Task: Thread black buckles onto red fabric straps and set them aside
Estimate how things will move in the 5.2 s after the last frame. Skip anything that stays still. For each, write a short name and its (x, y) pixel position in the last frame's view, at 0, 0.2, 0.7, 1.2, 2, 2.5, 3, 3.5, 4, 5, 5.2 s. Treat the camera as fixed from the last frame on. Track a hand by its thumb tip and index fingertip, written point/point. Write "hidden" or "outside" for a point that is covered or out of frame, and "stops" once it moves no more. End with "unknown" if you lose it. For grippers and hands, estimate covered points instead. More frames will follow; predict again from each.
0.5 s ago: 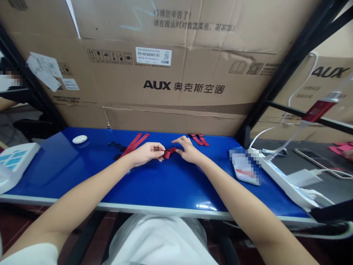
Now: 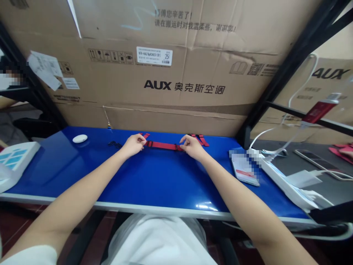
red strap with black buckles: (163, 146) (162, 146) (166, 149) (165, 150) (164, 148) (167, 147) (169, 152) (169, 154) (167, 147) stops
left hand: (150, 142)/(146, 142) (157, 139)/(152, 141) (166, 145)/(165, 142) (165, 147)/(166, 144) (168, 154)/(168, 145) (166, 151)/(162, 144) (164, 149)/(160, 147) (166, 161)/(168, 157) (166, 154)/(166, 147) (165, 155)/(163, 146) unknown
right hand: (180, 146)/(180, 145) (174, 147)/(173, 145) (169, 147)/(172, 145) (167, 149)/(167, 148) (168, 149)/(171, 145) (166, 153)/(164, 144) (171, 156)/(169, 151) (174, 153)/(172, 144) (170, 154)/(174, 143) (169, 156)/(173, 144) unknown

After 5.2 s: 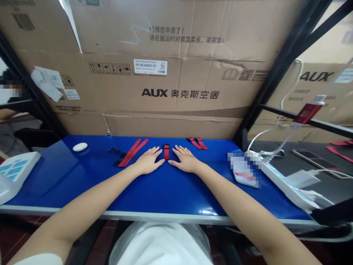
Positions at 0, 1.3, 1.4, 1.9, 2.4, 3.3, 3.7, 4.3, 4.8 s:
red strap with black buckles: (167, 152) (185, 142) stops
red fabric strap: (135, 152) (142, 151) (150, 154) (173, 165) (172, 164) (178, 160) (178, 161) (175, 159) (168, 159)
black plastic buckle: (116, 163) (116, 163) (116, 163) hidden hidden (113, 165) (126, 157) (160, 158) (162, 158)

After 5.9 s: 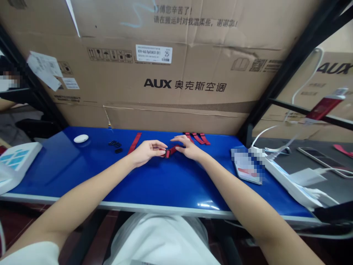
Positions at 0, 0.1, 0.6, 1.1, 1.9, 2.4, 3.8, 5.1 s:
red fabric strap: (170, 152) (168, 151) (164, 147) (167, 151) (164, 150) (167, 147) (168, 151) (171, 154)
black plastic buckle: (167, 153) (163, 152) (160, 147) (165, 150) (165, 150) (168, 146) (169, 146) (161, 155)
left hand: (166, 154)/(166, 147) (162, 150)/(161, 146) (161, 143)/(157, 146) (167, 148)/(165, 147) (169, 155)/(170, 146) (167, 152)/(162, 144) (169, 159)/(169, 157) (166, 162)/(165, 156)
right hand: (174, 148)/(171, 143) (176, 151)/(175, 148) (170, 148)/(168, 146) (169, 151)/(170, 155) (168, 150)/(171, 151) (169, 153)/(166, 143) (175, 150)/(170, 143) (180, 152)/(186, 152)

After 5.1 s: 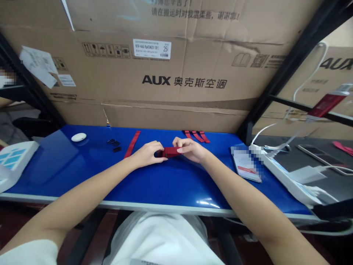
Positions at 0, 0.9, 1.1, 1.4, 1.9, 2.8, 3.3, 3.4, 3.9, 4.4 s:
red fabric strap: (171, 152) (180, 155) (177, 159) (171, 156) (179, 157) (175, 153) (173, 154) (173, 154) (170, 151) (168, 154)
black plastic buckle: (110, 141) (114, 142) (115, 142) (116, 142) (154, 141) (164, 147) hidden hidden hidden hidden
left hand: (166, 160)/(165, 154) (121, 145)/(116, 143) (122, 145)/(116, 145) (124, 143)/(119, 138) (157, 143)/(159, 138) (166, 151)/(164, 146) (164, 154)/(161, 150) (166, 152)/(163, 149) (167, 151)/(166, 146) (165, 155)/(167, 151)
right hand: (180, 150)/(186, 150) (194, 138)/(194, 138) (198, 135)/(197, 133) (163, 157)/(166, 152) (167, 150)/(169, 149) (168, 147)/(170, 148) (171, 153)/(173, 154) (172, 154)/(173, 154) (169, 148)/(169, 145) (170, 153)/(172, 154)

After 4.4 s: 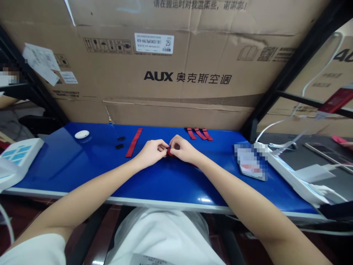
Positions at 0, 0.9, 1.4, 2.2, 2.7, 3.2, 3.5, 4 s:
red fabric strap: (170, 151) (169, 140) (167, 143) (168, 146) (166, 140) (166, 135) (165, 140) (165, 136)
black plastic buckle: (168, 151) (168, 145) (159, 147) (165, 146) (166, 139) (166, 135) (165, 139) (165, 135)
left hand: (166, 152)/(169, 149) (168, 147)/(167, 142) (158, 146)/(158, 144) (167, 141)/(164, 139) (169, 142)/(167, 137) (169, 142)/(167, 132) (168, 146)/(167, 137) (169, 140)/(168, 132)
right hand: (172, 150)/(174, 151) (175, 141)/(176, 139) (179, 143)/(178, 142) (170, 144)/(172, 150) (167, 140)/(169, 146) (169, 135)/(171, 139) (168, 139)/(169, 142) (168, 138)/(168, 132)

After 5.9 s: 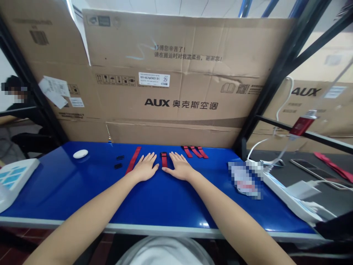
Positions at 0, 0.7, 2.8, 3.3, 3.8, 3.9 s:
red fabric strap: (133, 160) (133, 160) (172, 168) (176, 174) (167, 166) (166, 166)
black plastic buckle: (120, 158) (120, 158) (122, 158) (144, 156) (160, 162) (160, 162)
left hand: (159, 165)/(158, 156) (160, 167)/(157, 157) (130, 153)/(127, 150) (150, 159)/(149, 157) (164, 160)/(164, 155) (163, 159)/(164, 155)
right hand: (163, 169)/(169, 153) (164, 169)/(170, 155) (177, 166)/(174, 167) (163, 170)/(164, 168) (166, 165)/(168, 168) (166, 164)/(168, 168)

